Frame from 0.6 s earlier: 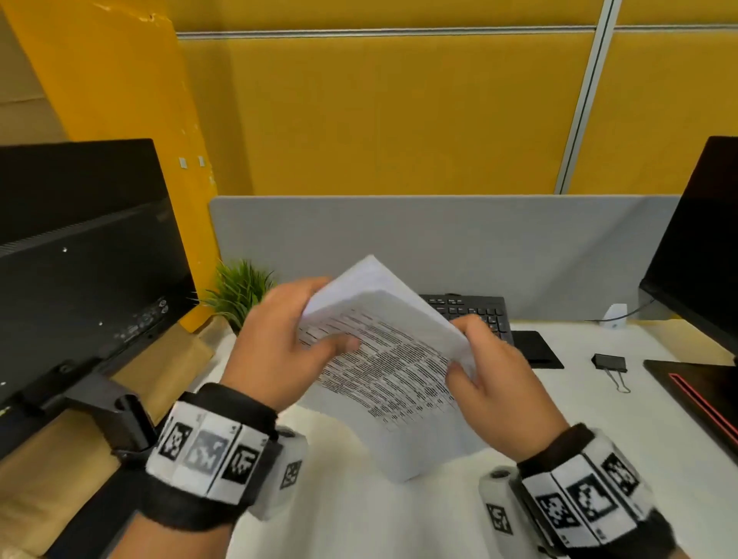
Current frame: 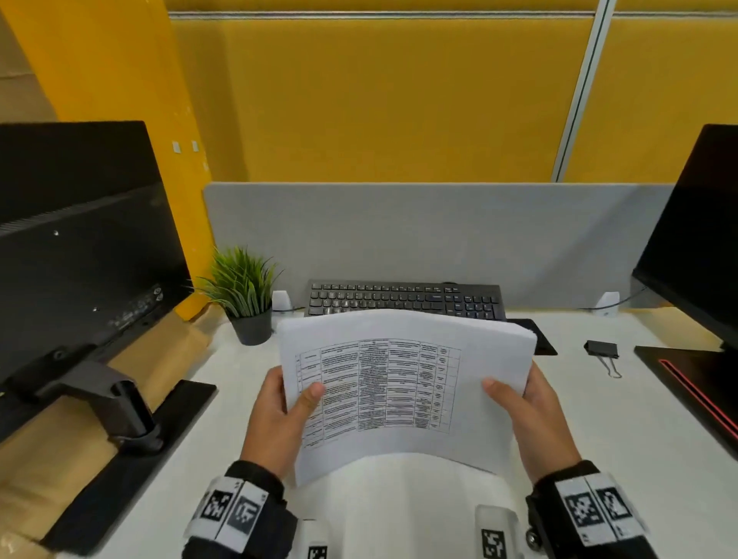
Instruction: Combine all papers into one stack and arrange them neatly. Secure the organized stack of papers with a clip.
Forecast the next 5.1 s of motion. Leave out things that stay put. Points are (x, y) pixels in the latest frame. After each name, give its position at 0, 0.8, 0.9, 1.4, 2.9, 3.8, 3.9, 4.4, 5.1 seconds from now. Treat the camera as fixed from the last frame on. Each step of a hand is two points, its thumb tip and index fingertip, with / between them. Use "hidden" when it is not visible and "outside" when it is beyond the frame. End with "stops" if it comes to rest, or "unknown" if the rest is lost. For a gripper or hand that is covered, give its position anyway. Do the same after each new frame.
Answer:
stack of printed white papers: (404, 390) (415, 388) (414, 387) (432, 340) (423, 340) (427, 328) (432, 320) (439, 354) (436, 369)
black binder clip: (602, 350) (602, 350) (602, 350) (602, 350) (602, 350) (586, 341) (587, 350) (614, 271) (466, 327)
left hand: (327, 376)/(310, 357) (335, 362)/(333, 352) (334, 355)/(333, 342) (364, 340)/(300, 278) (397, 330)/(374, 303) (383, 313)/(385, 290) (400, 307)/(387, 285) (400, 320)/(391, 302) (406, 324)/(397, 314)
right hand: (482, 376)/(487, 347) (511, 365)/(511, 339) (515, 343)/(549, 311) (477, 319)/(475, 311) (449, 361)/(456, 348) (579, 356)/(591, 345) (584, 364)/(590, 359) (611, 251)/(614, 229) (444, 335)/(453, 275)

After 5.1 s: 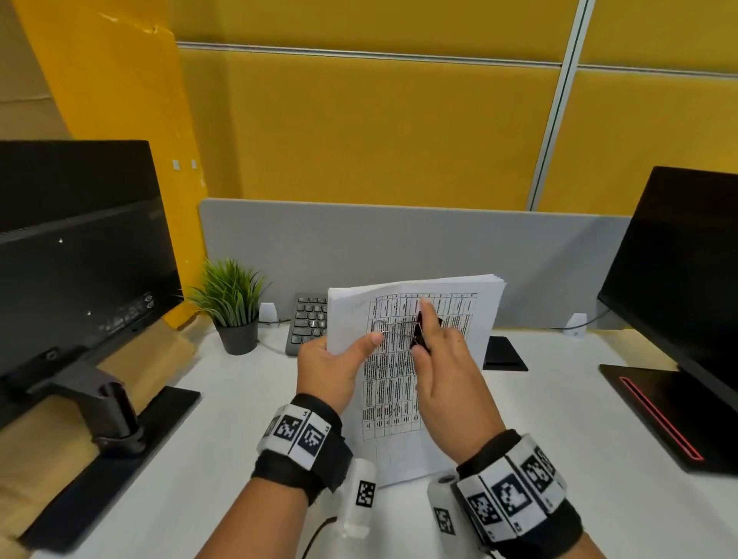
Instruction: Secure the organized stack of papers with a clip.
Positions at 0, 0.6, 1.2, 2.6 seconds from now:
stack of printed white papers: (406, 375) (432, 381) (415, 378) (429, 377)
black binder clip: (422, 332) (382, 372) (416, 282) (441, 276)
left hand: (380, 334)/(372, 324) (389, 330)/(385, 326) (386, 333)/(378, 324) (389, 356)/(382, 345)
right hand: (413, 344)/(422, 290) (393, 382)/(368, 350) (435, 304)/(431, 288) (417, 291)/(422, 227)

